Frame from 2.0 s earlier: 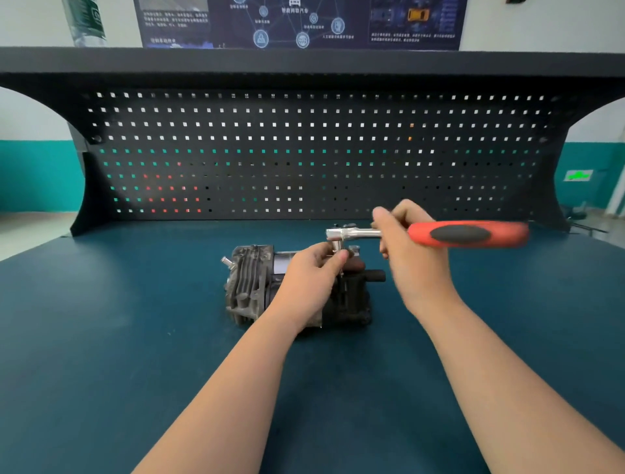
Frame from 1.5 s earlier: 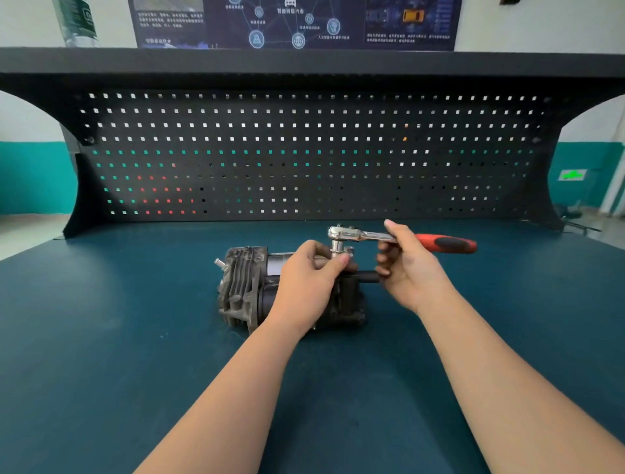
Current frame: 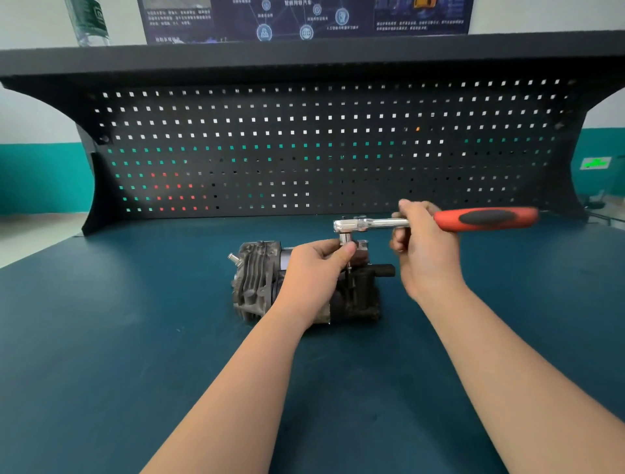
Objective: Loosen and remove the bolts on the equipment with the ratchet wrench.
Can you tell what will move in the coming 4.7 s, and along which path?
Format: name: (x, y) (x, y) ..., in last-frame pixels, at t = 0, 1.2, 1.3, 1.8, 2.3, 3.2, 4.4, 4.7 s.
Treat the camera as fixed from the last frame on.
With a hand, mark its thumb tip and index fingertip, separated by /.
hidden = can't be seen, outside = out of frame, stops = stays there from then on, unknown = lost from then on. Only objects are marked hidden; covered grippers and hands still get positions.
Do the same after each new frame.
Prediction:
ratchet wrench with red and black handle: (430, 222) (418, 227) (424, 225) (431, 215) (373, 260) (420, 231) (413, 213) (426, 224)
right hand: (401, 200)/(411, 217) (396, 211)/(408, 226) (396, 210)/(412, 223) (405, 190)/(422, 213) (347, 220)/(376, 249) (401, 211)/(401, 225) (377, 188)/(391, 223) (400, 206)/(405, 220)

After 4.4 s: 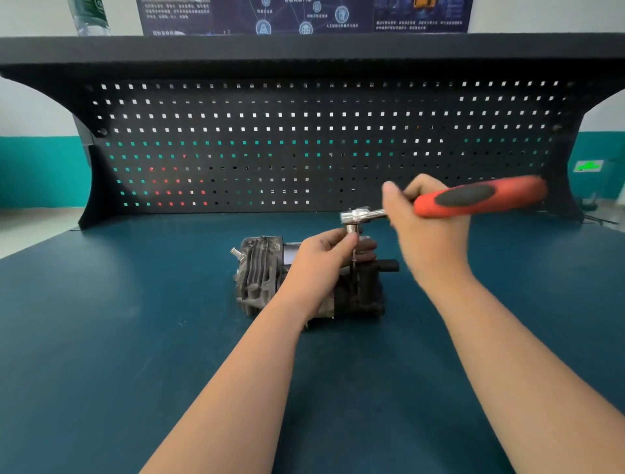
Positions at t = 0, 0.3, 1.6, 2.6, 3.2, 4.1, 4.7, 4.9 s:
ratchet wrench with red and black handle: (420, 207) (430, 220) (432, 209) (432, 203) (431, 198) (370, 223) (410, 197) (430, 212)
right hand: (384, 183)/(398, 217) (404, 202)/(409, 216) (416, 187)/(414, 207) (418, 189)/(403, 201) (414, 184)/(403, 196) (346, 217)/(353, 228) (383, 186)/(378, 208) (412, 199)/(403, 207)

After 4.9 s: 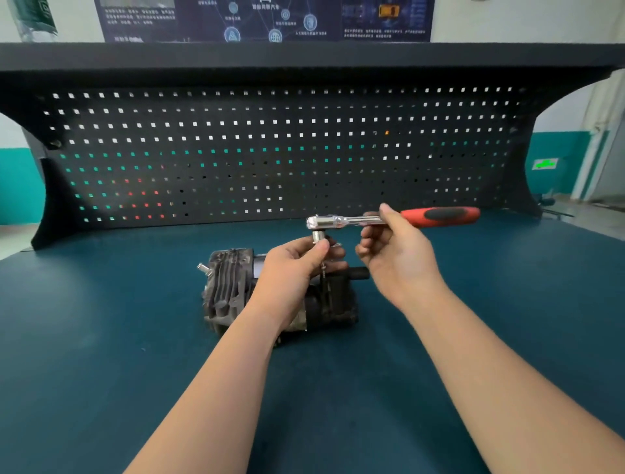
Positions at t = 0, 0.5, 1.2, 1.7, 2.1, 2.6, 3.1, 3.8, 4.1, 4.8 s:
ratchet wrench with red and black handle: (394, 219) (397, 217) (394, 219) (393, 224) (414, 209) (502, 263) (497, 265) (465, 259) (421, 239) (368, 256)
black and silver air compressor unit: (279, 291) (279, 291) (279, 291) (279, 291) (279, 291) (279, 291) (279, 291) (275, 297) (253, 303) (266, 304)
small metal bolt: hidden hidden hidden (323, 267) (319, 247) hidden hidden (398, 278) hidden hidden
left hand: (325, 242)/(334, 245) (329, 244)/(337, 247) (330, 249)/(338, 253) (333, 267)/(329, 262) (331, 244)/(330, 244) (392, 256)/(390, 258) (382, 280)/(385, 276) (350, 279)/(334, 259) (299, 314)/(293, 272) (263, 267)/(290, 287)
right hand: (377, 206)/(368, 214) (380, 205)/(374, 213) (371, 201)/(365, 222) (368, 209)/(366, 224) (383, 193)/(378, 200) (481, 248)/(480, 245) (476, 249)/(477, 246) (446, 243)/(445, 239) (402, 225)/(397, 221) (341, 243)/(336, 250)

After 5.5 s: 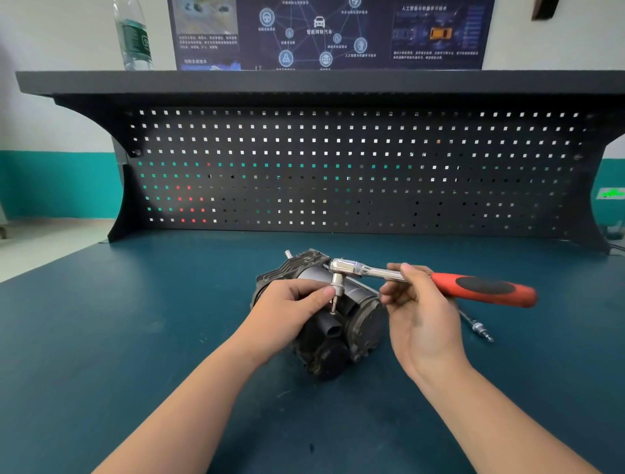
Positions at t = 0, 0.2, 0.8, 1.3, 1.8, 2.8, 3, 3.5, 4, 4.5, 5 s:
ratchet wrench with red and black handle: (428, 281) (429, 286) (452, 278) (459, 276) (463, 279) (410, 314) (482, 280) (428, 322) (461, 277) (458, 271) (475, 273)
black and silver air compressor unit: (318, 314) (319, 313) (333, 312) stops
left hand: (335, 288)/(346, 293) (335, 292)/(344, 292) (389, 281)/(392, 286) (387, 281)/(393, 297) (396, 285)/(406, 286) (384, 290)/(392, 298) (393, 291)/(400, 291) (388, 289)/(393, 300) (387, 288)/(396, 291) (391, 287)/(393, 296) (396, 286)/(394, 297)
right hand: (398, 265)/(399, 269) (398, 274)/(393, 272) (434, 271)/(425, 272) (435, 267)/(429, 267) (437, 270)/(434, 271) (401, 282)/(406, 298) (444, 261)/(449, 269) (400, 283)/(415, 301) (421, 249)/(431, 276) (431, 250)/(443, 268) (435, 245)/(449, 269)

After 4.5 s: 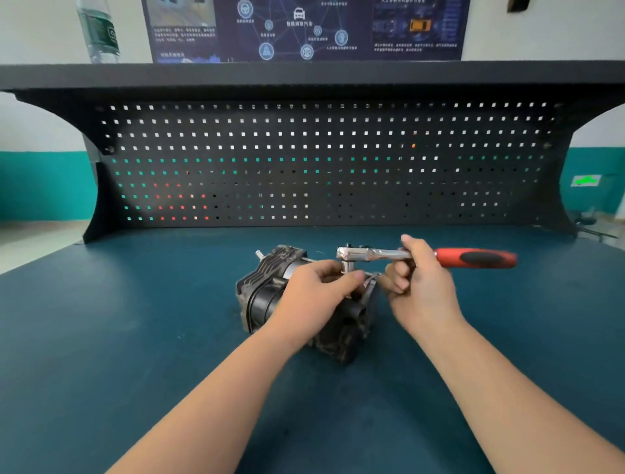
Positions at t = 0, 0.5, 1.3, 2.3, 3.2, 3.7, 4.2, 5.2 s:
ratchet wrench with red and black handle: (426, 256) (440, 257) (376, 288) (392, 277) (441, 264) (417, 274) (422, 265) (438, 255)
left hand: (363, 274)/(365, 282) (367, 273)/(366, 284) (351, 268)/(360, 288) (355, 276)/(371, 282) (358, 266)/(368, 281) (348, 266)/(365, 279) (359, 266)/(364, 281) (360, 265)/(362, 271)
right hand: (401, 237)/(412, 253) (404, 232)/(417, 254) (352, 246)/(372, 285) (361, 239)/(381, 280) (402, 229)/(416, 265) (377, 234)/(391, 272) (398, 246)/(408, 263) (402, 229)/(414, 249)

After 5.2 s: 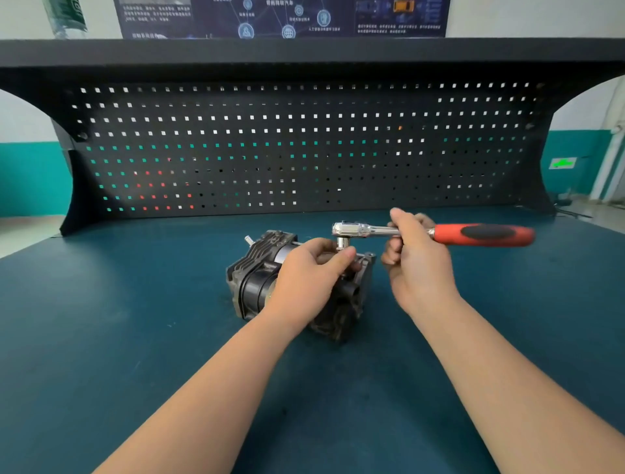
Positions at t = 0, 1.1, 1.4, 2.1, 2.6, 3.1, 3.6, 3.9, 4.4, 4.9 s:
ratchet wrench with red and black handle: (430, 233) (421, 241) (413, 244) (411, 241) (425, 239) (389, 255) (416, 237) (346, 282) (413, 223) (423, 226)
left hand: (352, 245)/(354, 251) (350, 247)/(361, 262) (359, 248)/(361, 265) (355, 248)/(362, 258) (355, 248)/(362, 264) (347, 248)/(364, 269) (349, 242)/(361, 257) (332, 248)/(343, 275) (349, 245)/(359, 260) (360, 252)/(358, 256)
right hand: (393, 208)/(406, 227) (363, 208)/(378, 234) (380, 221)/(396, 238) (388, 223)/(395, 236) (382, 203)/(396, 239) (352, 217)/(381, 243) (390, 220)/(399, 236) (326, 240)/(342, 260) (385, 205)/(393, 219) (397, 203)/(396, 217)

